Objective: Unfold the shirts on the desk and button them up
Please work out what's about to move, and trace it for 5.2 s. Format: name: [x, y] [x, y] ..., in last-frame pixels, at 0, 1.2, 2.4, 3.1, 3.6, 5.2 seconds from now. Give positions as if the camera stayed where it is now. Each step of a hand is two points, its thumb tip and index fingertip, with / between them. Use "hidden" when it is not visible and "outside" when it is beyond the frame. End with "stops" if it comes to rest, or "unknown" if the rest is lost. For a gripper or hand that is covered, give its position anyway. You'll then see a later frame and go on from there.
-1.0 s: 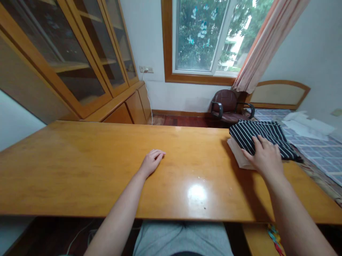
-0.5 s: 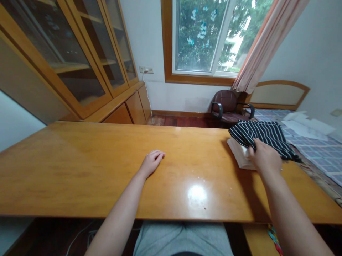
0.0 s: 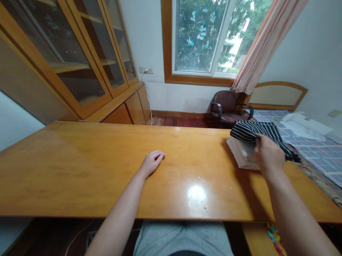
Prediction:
black shirt with white stripes: [260, 134] [178, 159] [191, 157] [186, 158] [180, 151] [172, 151]
left hand: [163, 155]/[165, 158] [159, 150]/[162, 148] [172, 168]/[173, 157] [165, 155]/[165, 157] [135, 139]/[135, 141] [129, 143]/[128, 140]
right hand: [257, 140]/[257, 134] [192, 159]/[191, 155] [213, 152]/[216, 148] [207, 148]/[204, 148] unknown

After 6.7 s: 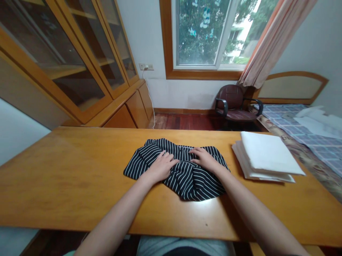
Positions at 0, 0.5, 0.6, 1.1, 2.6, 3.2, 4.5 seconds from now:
black shirt with white stripes: [180, 171] [188, 168] [190, 171] [193, 177] [185, 191] [172, 198] [172, 194]
left hand: [168, 167]/[179, 162] [144, 155]/[151, 154] [140, 156]/[146, 156] [183, 175]/[186, 166] [176, 177]/[175, 166] [158, 183]/[165, 178] [144, 155]/[149, 150]
right hand: [192, 159]/[189, 154] [212, 157]/[213, 157] [217, 161]/[217, 161] [186, 163]/[182, 159] [188, 166]/[186, 159] [183, 178]/[181, 169] unknown

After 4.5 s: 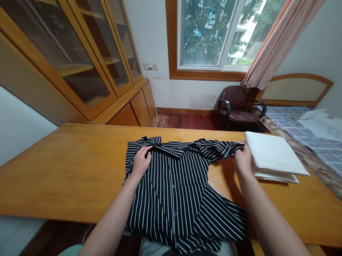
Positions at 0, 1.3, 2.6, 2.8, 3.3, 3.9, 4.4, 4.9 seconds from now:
black shirt with white stripes: [176, 191] [174, 188] [174, 189] [174, 189] [174, 191] [172, 186] [172, 181] [172, 176]
left hand: [150, 152]/[154, 147] [162, 151]/[166, 143] [135, 149]/[138, 142] [159, 151]/[162, 146] [169, 159]/[170, 150] [168, 161]/[170, 152] [167, 153]/[171, 152] [167, 146]/[170, 144]

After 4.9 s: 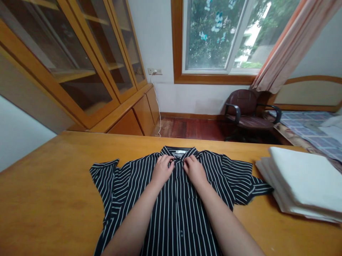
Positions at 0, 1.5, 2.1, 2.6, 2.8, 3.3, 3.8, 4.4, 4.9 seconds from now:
black shirt with white stripes: [178, 202] [178, 209] stops
left hand: [172, 162]/[175, 159] [174, 165]/[174, 165] [176, 169]/[176, 168] stops
right hand: [185, 162]/[183, 163] [180, 172]/[180, 173] stops

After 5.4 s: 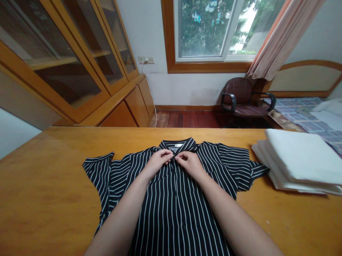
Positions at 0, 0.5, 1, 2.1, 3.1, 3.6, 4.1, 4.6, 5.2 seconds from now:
right hand: [176, 158]/[176, 159] [176, 158]/[175, 159] [177, 158]/[175, 159] [179, 156]/[176, 149] [180, 156]/[177, 156] stops

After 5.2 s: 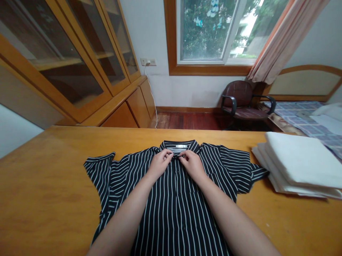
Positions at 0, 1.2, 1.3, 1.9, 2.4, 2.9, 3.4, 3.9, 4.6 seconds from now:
black shirt with white stripes: [177, 198] [177, 198] [177, 198] [177, 199] [177, 198] [177, 199] [178, 204] [179, 207] [177, 205]
left hand: [173, 155]/[173, 156] [172, 154]/[173, 154] [172, 155]/[173, 154] [174, 158]/[178, 153] [175, 160]/[177, 150] [169, 155]/[169, 151] [170, 155]/[170, 154] [169, 154]/[170, 152] [166, 150]/[167, 149]
right hand: [181, 157]/[179, 157] [182, 154]/[182, 155] [182, 154]/[182, 155] [186, 155]/[184, 153] [185, 154]/[182, 152] [185, 155]/[184, 152] [183, 158]/[179, 157] [200, 162]/[197, 154] [196, 158]/[194, 149]

